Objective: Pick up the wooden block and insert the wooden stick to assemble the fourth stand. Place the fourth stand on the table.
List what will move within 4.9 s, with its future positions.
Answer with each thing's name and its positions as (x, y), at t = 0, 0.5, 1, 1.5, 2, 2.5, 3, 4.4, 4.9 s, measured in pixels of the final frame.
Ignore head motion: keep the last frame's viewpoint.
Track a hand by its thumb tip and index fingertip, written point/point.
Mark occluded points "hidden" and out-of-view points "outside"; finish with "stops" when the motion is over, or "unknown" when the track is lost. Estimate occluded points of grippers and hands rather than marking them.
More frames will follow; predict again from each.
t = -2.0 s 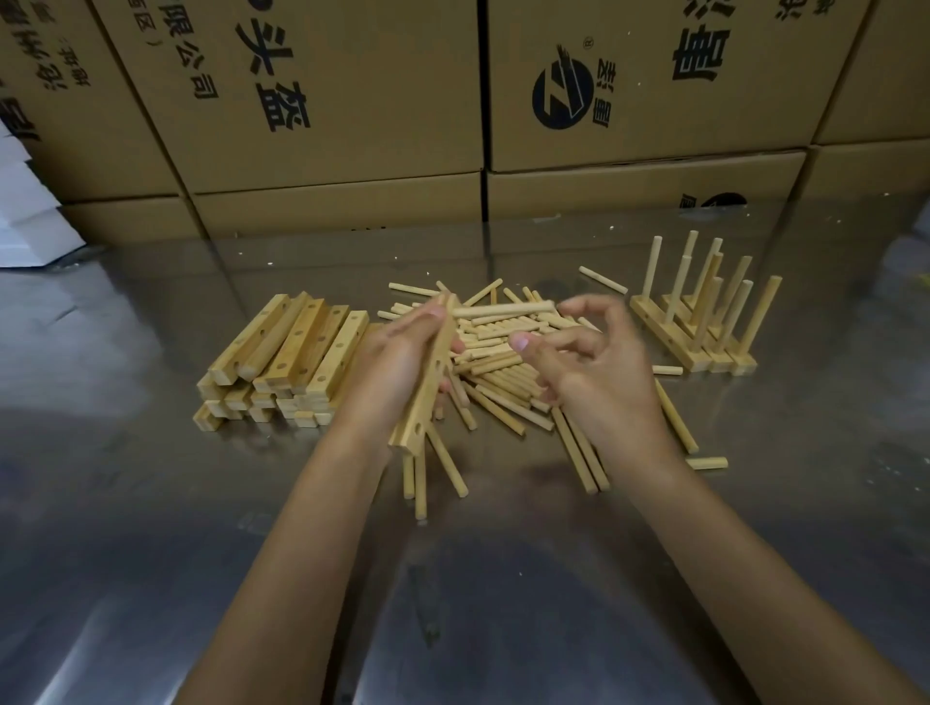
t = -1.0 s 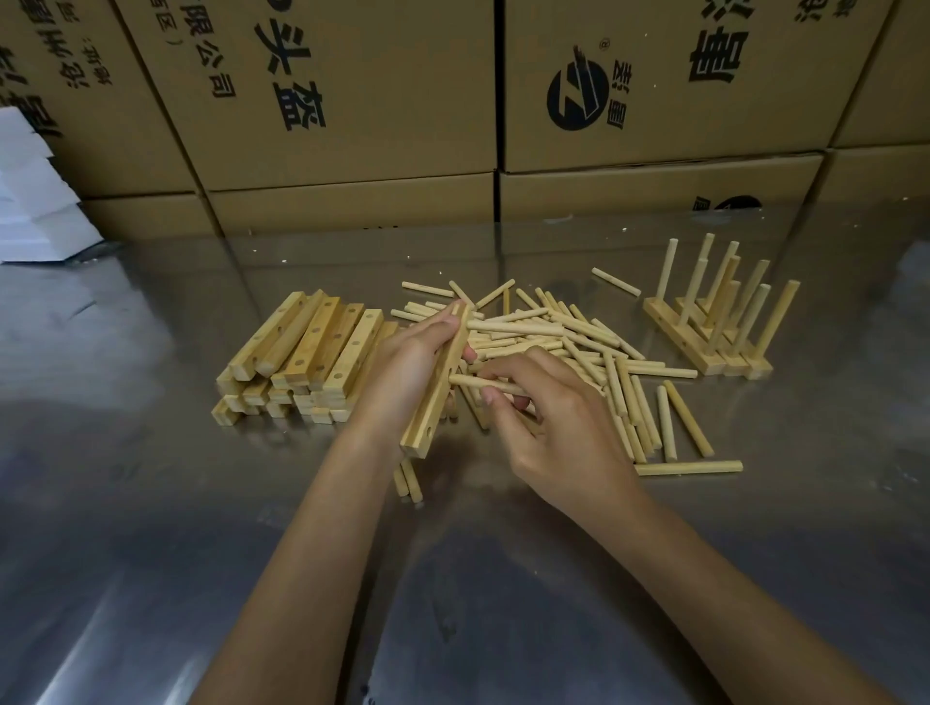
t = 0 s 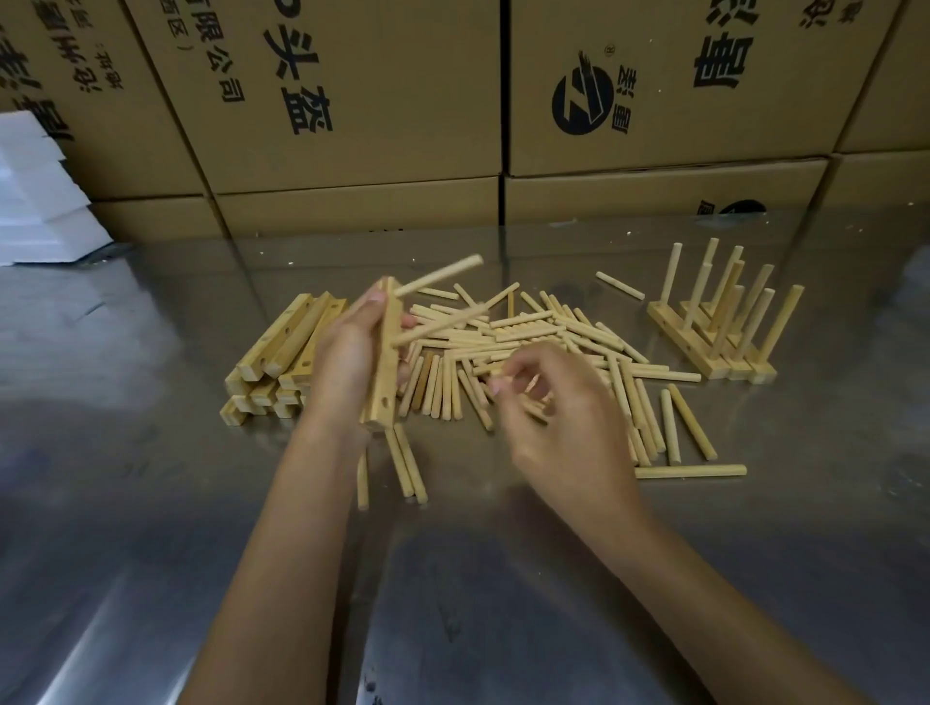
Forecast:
wooden block with three holes: (384, 353) (358, 353) (407, 364) (422, 366) (427, 360) (424, 354) (649, 320) (680, 345) (679, 342)
wooden block with three holes: (362, 353) (362, 353) (362, 353) (362, 353) (362, 353) (362, 353) (362, 353) hidden (474, 338)
thin wooden dowel: (439, 275) (407, 268) (464, 288) (480, 289) (474, 283) (457, 275) (636, 244) (657, 277) (660, 276)
thin wooden dowel: (440, 324) (410, 314) (464, 336) (484, 341) (483, 338) (476, 326) (666, 275) (685, 298) (688, 297)
thin wooden dowel: hidden (372, 439) (511, 368) (486, 402) (496, 402) (508, 382) (702, 308) (724, 323) (726, 323)
left hand: (382, 292)/(402, 291) (359, 294)/(386, 298) (408, 307)/(426, 297) (420, 305)/(435, 292) (413, 299)/(422, 276) (397, 298)/(406, 279) (451, 323)/(425, 297) (375, 362)/(377, 354) (470, 341)/(474, 306)
right hand: (494, 384)/(503, 373) (369, 445)/(385, 441) (493, 388)/(494, 379) (461, 402)/(475, 411) (469, 397)/(471, 410) (436, 407)/(450, 399) (648, 353)/(665, 354) (703, 368)/(710, 377) (574, 344)/(577, 368)

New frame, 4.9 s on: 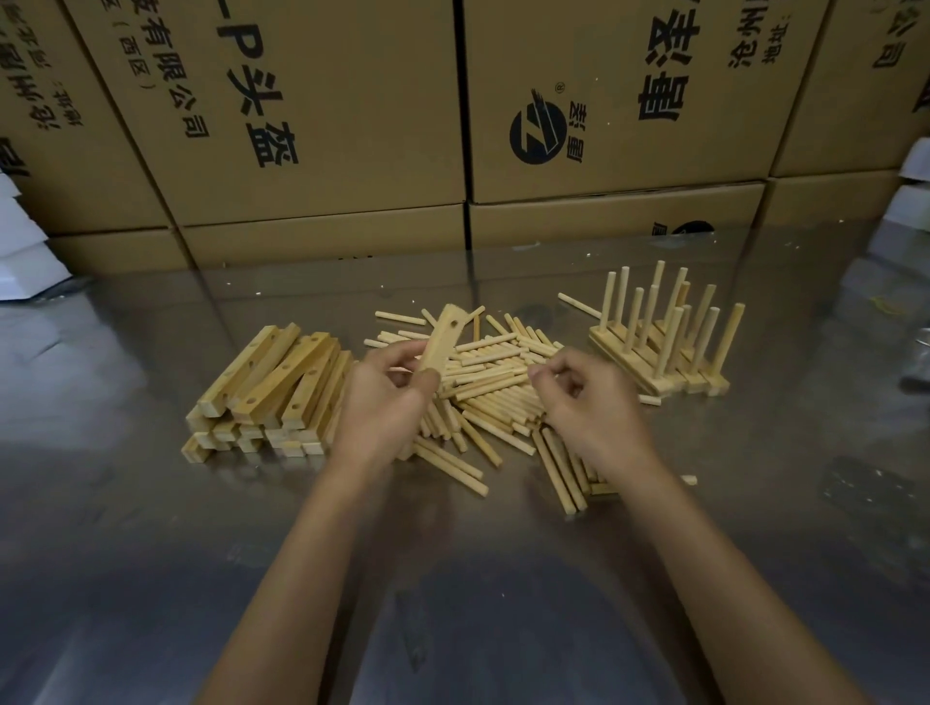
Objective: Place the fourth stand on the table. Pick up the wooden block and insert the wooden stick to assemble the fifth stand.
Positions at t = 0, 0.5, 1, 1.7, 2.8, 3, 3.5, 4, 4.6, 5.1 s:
wooden block with three holes: (433, 366) (418, 398) (431, 413) (429, 411) (434, 412) (433, 410) (439, 420) (362, 378) (375, 388) (392, 393)
thin wooden dowel: hidden hidden (512, 373) (514, 373) (519, 351) (515, 378) (516, 388) (428, 311) (441, 328) (459, 330)
left hand: (431, 367)/(435, 334) (421, 348)/(436, 344) (466, 371)/(468, 343) (461, 371)/(469, 345) (468, 368)/(477, 339) (468, 369)/(477, 337) (476, 380)/(486, 347) (378, 334)/(380, 311) (390, 344)/(388, 322) (393, 347)/(411, 331)
right hand: (531, 367)/(535, 389) (506, 418)/(510, 424) (518, 379)/(496, 365) (514, 374)/(498, 363) (513, 365)/(503, 375) (508, 378)/(499, 383) (507, 387)/(494, 393) (473, 398)/(480, 399) (470, 416)/(471, 411) (473, 387)/(463, 380)

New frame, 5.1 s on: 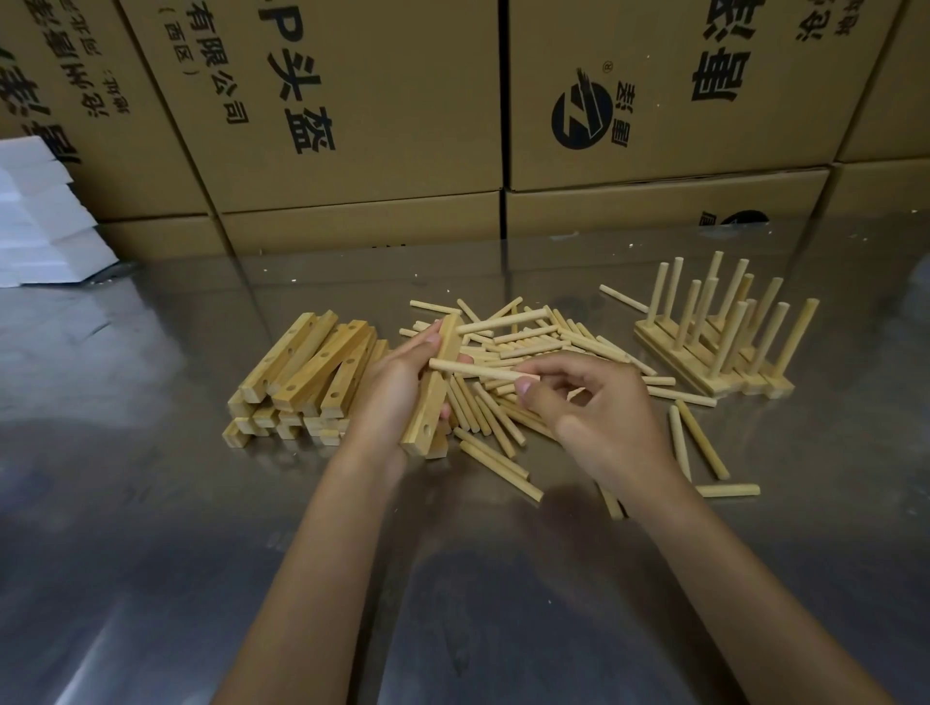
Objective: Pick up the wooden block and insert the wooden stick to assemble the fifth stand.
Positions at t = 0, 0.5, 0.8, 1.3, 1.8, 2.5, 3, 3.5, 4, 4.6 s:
wooden block with three holes: (433, 385) (433, 385) (439, 385) (444, 391) (432, 384) (415, 380) (440, 384) (472, 392) (467, 383) (505, 345)
thin wooden dowel: (503, 321) (503, 317) (510, 323) (515, 336) (492, 319) (464, 303) (499, 312) (548, 341) (539, 327) (486, 265)
thin wooden dowel: (484, 371) (498, 374) (505, 376) (510, 383) (489, 365) (465, 344) (500, 358) (541, 396) (532, 383) (534, 290)
thin wooden dowel: hidden hidden hidden hidden hidden (542, 378) (485, 442) (511, 455) (549, 386) (586, 318)
left hand: (434, 337)/(452, 321) (436, 336)/(456, 320) (443, 334)/(464, 319) (448, 337)/(463, 329) (426, 334)/(437, 317) (406, 338)/(420, 320) (439, 337)/(454, 322) (478, 338)/(490, 318) (467, 327)/(479, 303) (474, 334)/(422, 298)
right hand: (520, 381)/(509, 374) (533, 377)/(520, 367) (538, 377)/(518, 362) (542, 386)/(523, 376) (526, 368)/(530, 331) (559, 351)/(564, 351) (451, 439)/(452, 430) (465, 446)/(475, 455) (464, 430)/(470, 440) (541, 370)/(546, 384)

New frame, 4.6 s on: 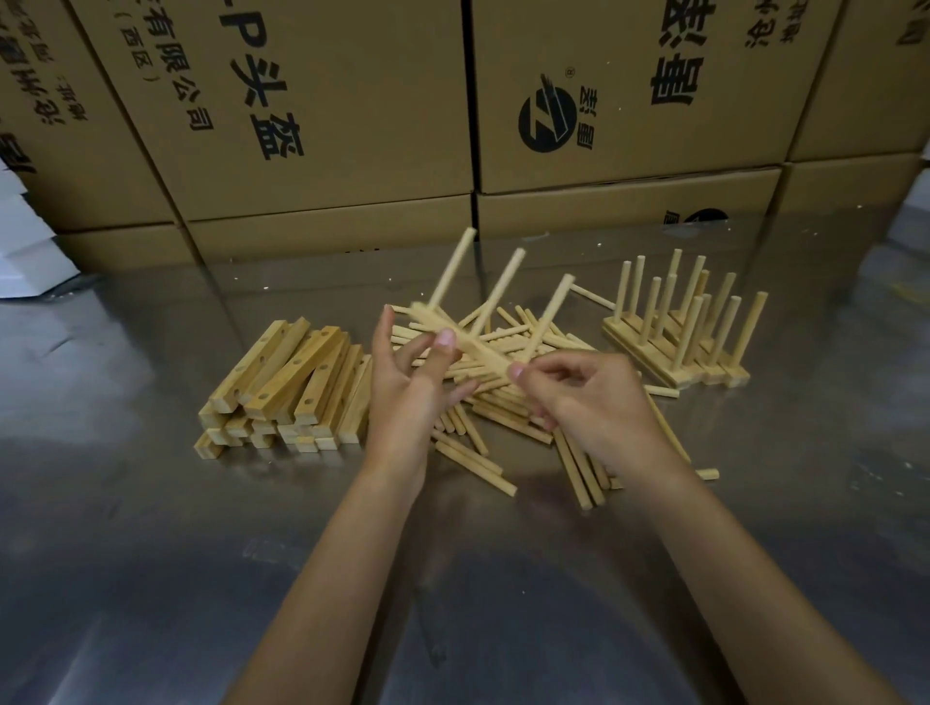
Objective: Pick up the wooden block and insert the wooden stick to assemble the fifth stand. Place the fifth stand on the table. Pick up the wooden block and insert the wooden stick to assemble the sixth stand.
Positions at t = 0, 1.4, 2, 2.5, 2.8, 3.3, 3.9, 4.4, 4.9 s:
wooden block with three holes: (472, 346) (621, 348) stops
wooden block with three holes: (356, 398) (356, 398) (390, 393) (385, 363) (379, 388) (430, 426) (447, 432) (391, 403) (408, 409)
thin wooden dowel: (452, 269) (593, 289) stops
thin wooden dowel: (498, 292) (626, 305) stops
thin wooden dowel: (548, 317) (663, 327) stops
thin wooden dowel: (475, 468) (475, 468) (475, 468) (472, 465) (472, 466) (507, 383) (520, 384) (441, 321) (461, 332)
thin wooden dowel: hidden hidden hidden hidden hidden (479, 445) (479, 445) (473, 447) (471, 394)
left hand: (444, 336)/(393, 302) (395, 354)/(391, 327) (425, 400)/(396, 368) (387, 344)/(345, 306) (363, 349)/(386, 340) (452, 351)/(484, 342) (478, 363)/(501, 338) (392, 339)/(421, 333) (411, 342)/(444, 355)
right hand: (510, 369)/(515, 383) (666, 368)/(658, 369) (629, 358)/(616, 357) (460, 460)/(479, 451) (464, 466)/(487, 466) (507, 390)/(488, 369) (516, 382)/(500, 379) (468, 453)/(474, 444) (492, 402)/(467, 391)

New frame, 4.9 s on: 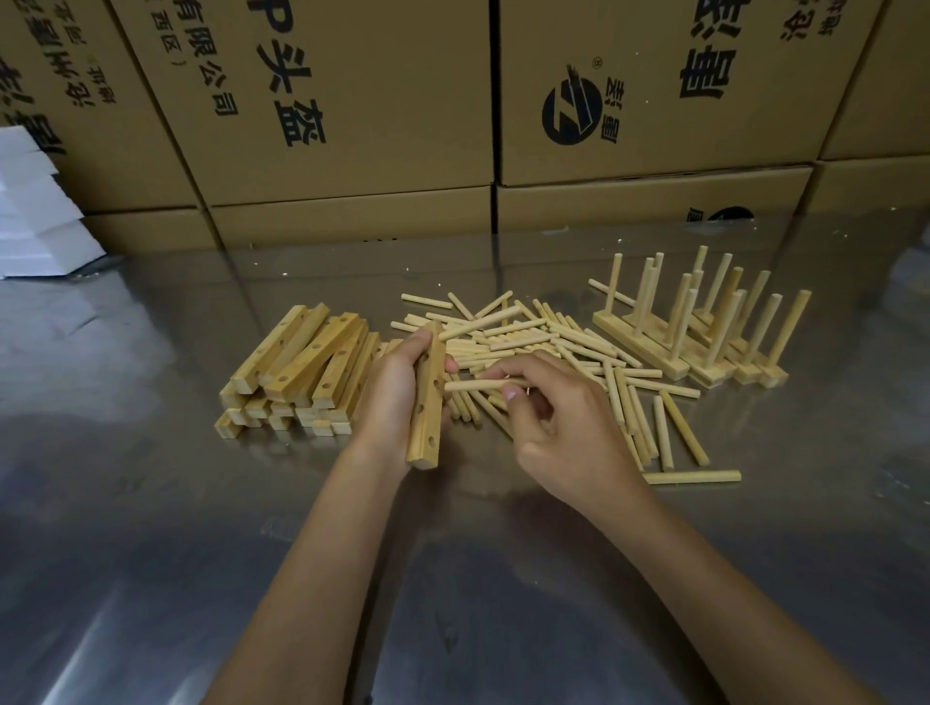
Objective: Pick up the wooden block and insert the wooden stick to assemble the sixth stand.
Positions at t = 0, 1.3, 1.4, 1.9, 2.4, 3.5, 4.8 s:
wooden block with three holes: (429, 395) (423, 389) (416, 388) (409, 389) (414, 391) (452, 399) (610, 329)
thin wooden dowel: (480, 323) (448, 294) (441, 295) (432, 299) (442, 302) (503, 328) (574, 262)
thin wooden dowel: (490, 384) (450, 336) (443, 335) (437, 339) (446, 344) (505, 385) (614, 279)
thin wooden dowel: hidden (492, 412) (490, 410) (471, 382) (471, 405) (502, 442) (652, 298)
left hand: (430, 331)/(464, 344) (419, 331)/(445, 338) (412, 333)/(439, 341) (403, 336)/(428, 341) (408, 337)/(435, 346) (444, 333)/(466, 318) (477, 337)/(451, 313)
right hand: (510, 393)/(485, 381) (488, 429)/(508, 419) (499, 426)/(512, 425) (507, 358)/(502, 360) (477, 405)/(438, 380) (469, 444)/(465, 454) (632, 344)/(635, 355)

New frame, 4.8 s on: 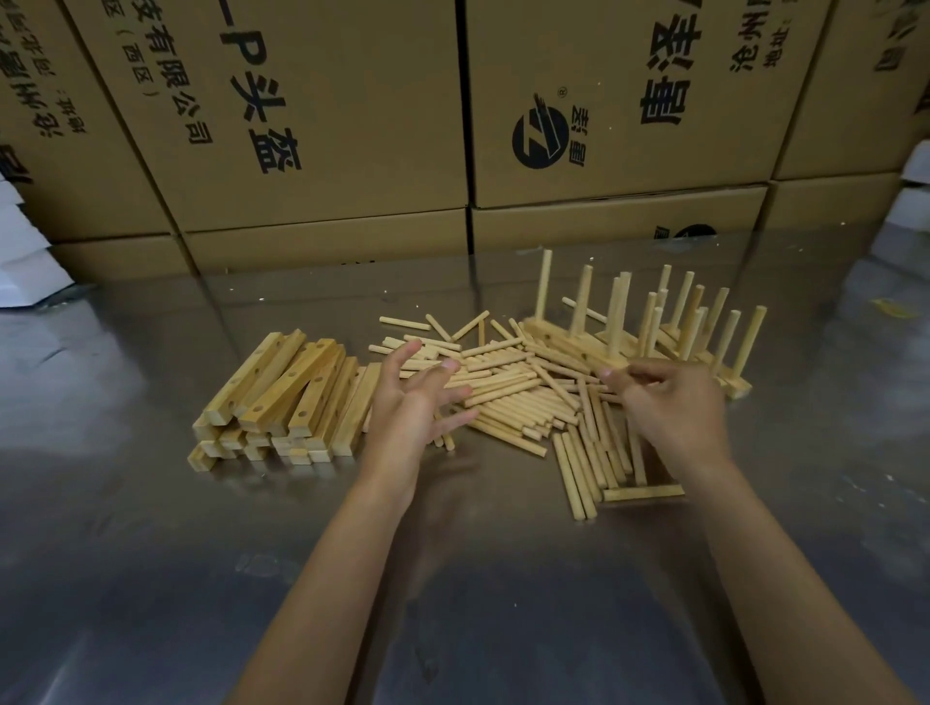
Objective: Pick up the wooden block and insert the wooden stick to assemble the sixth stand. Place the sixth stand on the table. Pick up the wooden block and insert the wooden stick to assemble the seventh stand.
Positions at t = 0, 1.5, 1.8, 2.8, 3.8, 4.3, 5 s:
wooden block with three holes: (580, 349) (633, 363) stops
wooden block with three holes: (286, 384) (291, 382) (303, 387) (438, 419) (458, 440) (464, 441) (438, 417)
thin wooden dowel: (543, 285) (606, 305) stops
thin wooden dowel: (581, 301) (632, 326) stops
thin wooden dowel: (618, 318) (669, 344) stops
thin wooden dowel: hidden hidden hidden hidden (523, 396) (531, 402) (510, 364)
left hand: (452, 361)/(426, 338) (341, 383)/(320, 350) (317, 399)/(305, 372) (461, 386)/(459, 363) (492, 381)/(503, 376) (496, 382)/(511, 360) (460, 358)/(473, 342)
right hand: (602, 363)/(606, 373) (655, 388)/(667, 400) (614, 384)/(618, 408) (521, 431)/(525, 438) (522, 397)/(513, 411) (523, 399)/(505, 405) (536, 351)/(526, 364)

